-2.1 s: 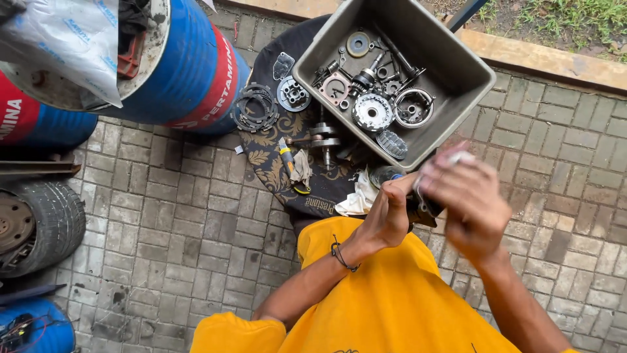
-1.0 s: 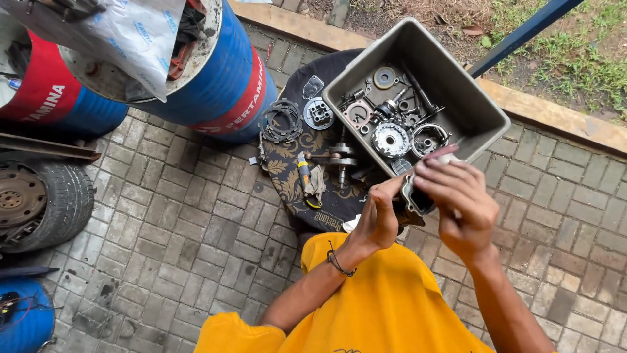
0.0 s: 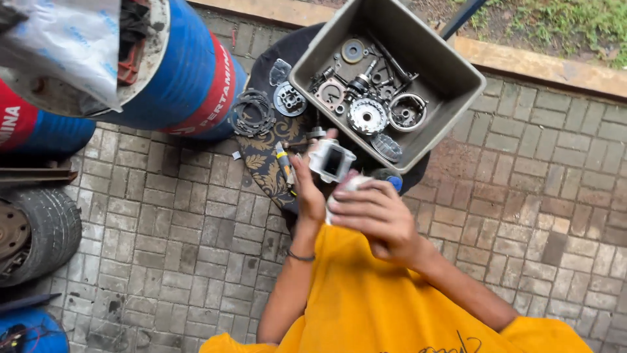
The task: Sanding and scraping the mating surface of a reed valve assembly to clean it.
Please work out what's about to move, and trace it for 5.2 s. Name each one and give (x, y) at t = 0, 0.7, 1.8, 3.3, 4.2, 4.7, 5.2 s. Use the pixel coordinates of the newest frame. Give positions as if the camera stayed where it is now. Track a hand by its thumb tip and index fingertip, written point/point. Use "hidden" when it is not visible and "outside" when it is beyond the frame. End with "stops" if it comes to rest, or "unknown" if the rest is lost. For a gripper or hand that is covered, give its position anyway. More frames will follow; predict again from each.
silver reed valve block: hidden hidden (388, 93) (388, 107) (413, 129) (418, 126) (421, 132)
black intake manifold with silver flange: (331, 160) (294, 141) stops
rolled reddish sandpaper: (348, 183) (331, 147) (359, 101) (340, 83) (371, 115) (371, 110) (371, 103)
toothed metal clutch basket: (367, 116) (367, 116) (365, 119) (345, 105) (361, 114) (354, 117) (362, 109)
left hand: (295, 160)/(338, 132) (344, 142)/(345, 136) (360, 114)/(352, 114) (344, 100)/(329, 90) (363, 116)/(372, 104) (351, 111)/(358, 105) (383, 110)/(388, 97)
right hand: (362, 218)/(328, 222) (348, 145)/(334, 138) (400, 127)/(430, 90) (394, 107)/(403, 105) (432, 135)/(427, 120) (436, 132)/(433, 118) (440, 138)/(428, 125)

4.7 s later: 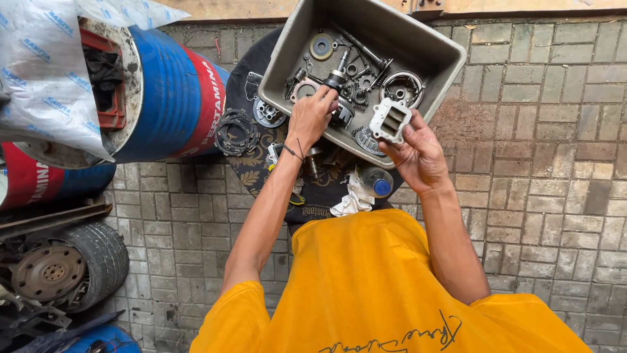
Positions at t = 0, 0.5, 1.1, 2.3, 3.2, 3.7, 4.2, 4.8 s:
silver reed valve block: (390, 121) (396, 125) (335, 163) (230, 185) (248, 213) (255, 207) (262, 190) (265, 191)
rolled reddish sandpaper: (345, 107) (336, 106) (263, 177) (166, 167) (183, 234) (201, 204) (196, 194) (196, 196)
toothed metal clutch basket: (338, 110) (338, 107) (325, 106) stops
left hand: (329, 109)/(333, 102) (350, 111)/(353, 97) (303, 173)/(294, 142) (200, 170)/(205, 160) (194, 214)/(205, 209) (234, 215)/(234, 206) (228, 191)/(235, 199) (230, 194)/(234, 201)
right hand: (407, 126)/(403, 110) (414, 130)/(401, 117) (342, 163)/(315, 168) (239, 200)/(245, 189) (256, 227)/(241, 223) (265, 213)/(248, 219) (287, 216)/(300, 182) (287, 196)/(291, 188)

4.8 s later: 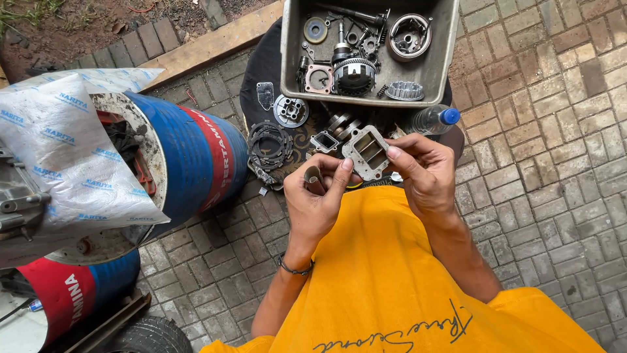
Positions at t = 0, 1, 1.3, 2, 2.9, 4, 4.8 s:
rolled reddish sandpaper: (313, 179) (313, 172) (314, 171) (316, 173) (321, 168) (326, 166) (326, 161)
left hand: (349, 159)/(354, 167) (351, 154)/(355, 158) (353, 152)/(357, 157) (348, 150)/(353, 161) (347, 148)/(351, 157) stops
right hand: (391, 148)/(387, 142) (391, 169)/(400, 161) (396, 170)/(409, 167) (387, 146)/(387, 148) (391, 130)/(383, 137) (395, 126)/(390, 126) (383, 137)/(368, 124)

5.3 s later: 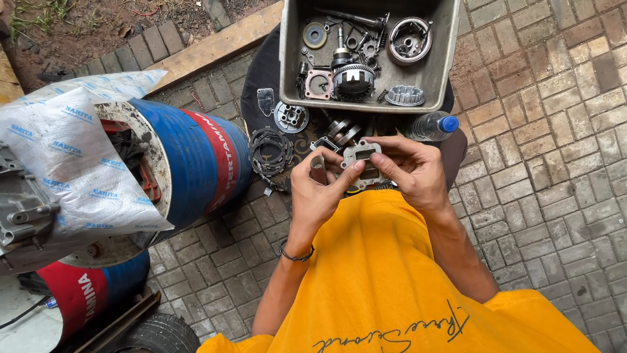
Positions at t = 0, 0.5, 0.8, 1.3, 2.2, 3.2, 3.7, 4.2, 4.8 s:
silver reed valve block: (364, 164) (370, 164) (364, 160) (365, 165) (378, 169) (297, 177) (288, 188) (288, 185) (312, 181)
rolled reddish sandpaper: (318, 169) (320, 168) (323, 167) (320, 170) (326, 168) (364, 173) (364, 173) hidden hidden
yellow and black utility knife: hidden hidden hidden hidden hidden hidden (320, 166) (352, 181) (371, 192)
left hand: (360, 164)/(346, 165) (347, 155)/(351, 167) (363, 166)/(351, 165) (340, 167)/(350, 160) (362, 156)/(361, 165) (292, 160)/(300, 164) (255, 182)/(286, 165) (239, 178)/(294, 158) (335, 164)/(334, 160)
right hand: (372, 156)/(368, 138) (379, 154)/(373, 138) (373, 153)/(368, 139) (371, 151)/(366, 139) (384, 151)/(376, 142) (310, 179)/(318, 177) (333, 179)/(334, 175) (346, 174)/(338, 177) (369, 186)/(354, 166)

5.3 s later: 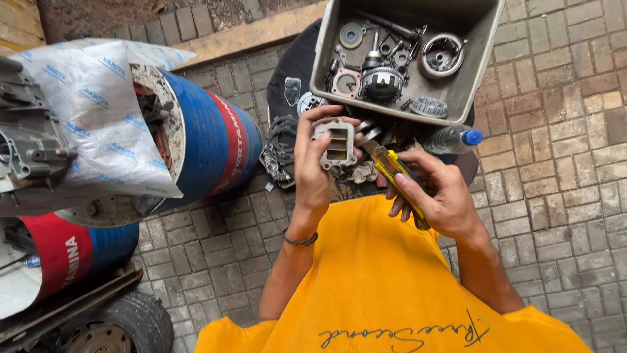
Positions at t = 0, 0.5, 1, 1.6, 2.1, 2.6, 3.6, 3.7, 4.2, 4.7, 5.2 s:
silver reed valve block: (335, 144) (328, 154) (332, 156) (337, 156) (335, 155) (334, 149) (344, 154) (348, 159) (363, 142) (345, 157) (350, 168)
yellow and black utility knife: (397, 183) (397, 191) (384, 189) (383, 193) (381, 193) (390, 188) (401, 161) (411, 157) (402, 151) (400, 175) (409, 181)
left hand: (329, 130)/(338, 108) (291, 131)/(340, 110) (309, 131)/(346, 129) (317, 132)/(350, 132) (316, 129)/(348, 130) (308, 120)/(347, 120) (311, 121)/(361, 122) (314, 121)/(360, 118) (311, 131)/(366, 115) (322, 123)/(365, 143) (338, 130)/(372, 160)
right hand: (399, 177)/(386, 160) (396, 185)/(385, 149) (379, 194)/(361, 168) (382, 196)/(364, 170) (380, 195)/(363, 169) (383, 191)/(368, 164) (393, 152)/(391, 108) (396, 150)/(406, 109) (384, 137)/(391, 115) (398, 171)/(385, 153) (403, 190)/(390, 164)

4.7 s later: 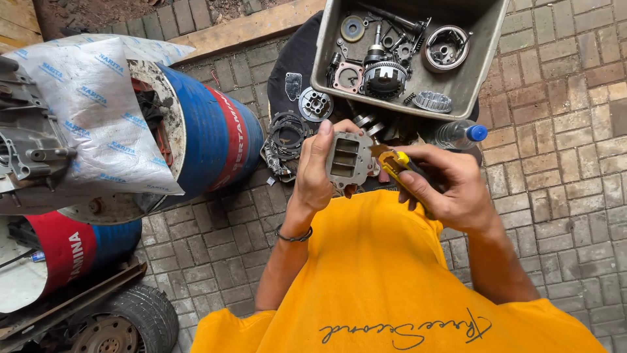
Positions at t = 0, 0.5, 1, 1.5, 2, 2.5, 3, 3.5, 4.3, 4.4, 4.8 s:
silver reed valve block: (348, 159) (353, 169) (355, 172) (356, 173) (356, 168) (355, 169) (356, 168) (356, 168) (359, 167) (358, 163) (361, 149)
yellow and black utility knife: (404, 176) (413, 183) (414, 183) (413, 189) (415, 179) (415, 184) (415, 184) (415, 177) (418, 194) (423, 181) (437, 160)
left hand: (325, 125)/(368, 144) (341, 131)/(375, 161) (345, 133)/(374, 165) (344, 134)/(376, 164) (342, 141)/(370, 146) (343, 131)/(367, 161) (344, 131)/(370, 158) (343, 130)/(372, 160) (351, 132)/(378, 155) (347, 126)/(375, 150) (336, 116)/(382, 137)
right hand: (402, 172)/(388, 153) (407, 192)/(393, 165) (407, 188)/(396, 164) (406, 196)/(390, 171) (407, 185)/(396, 160) (403, 184)/(385, 163) (405, 185)/(386, 164) (407, 184)/(390, 163) (409, 195)/(390, 179) (408, 191)/(390, 171) (439, 161)/(427, 116)

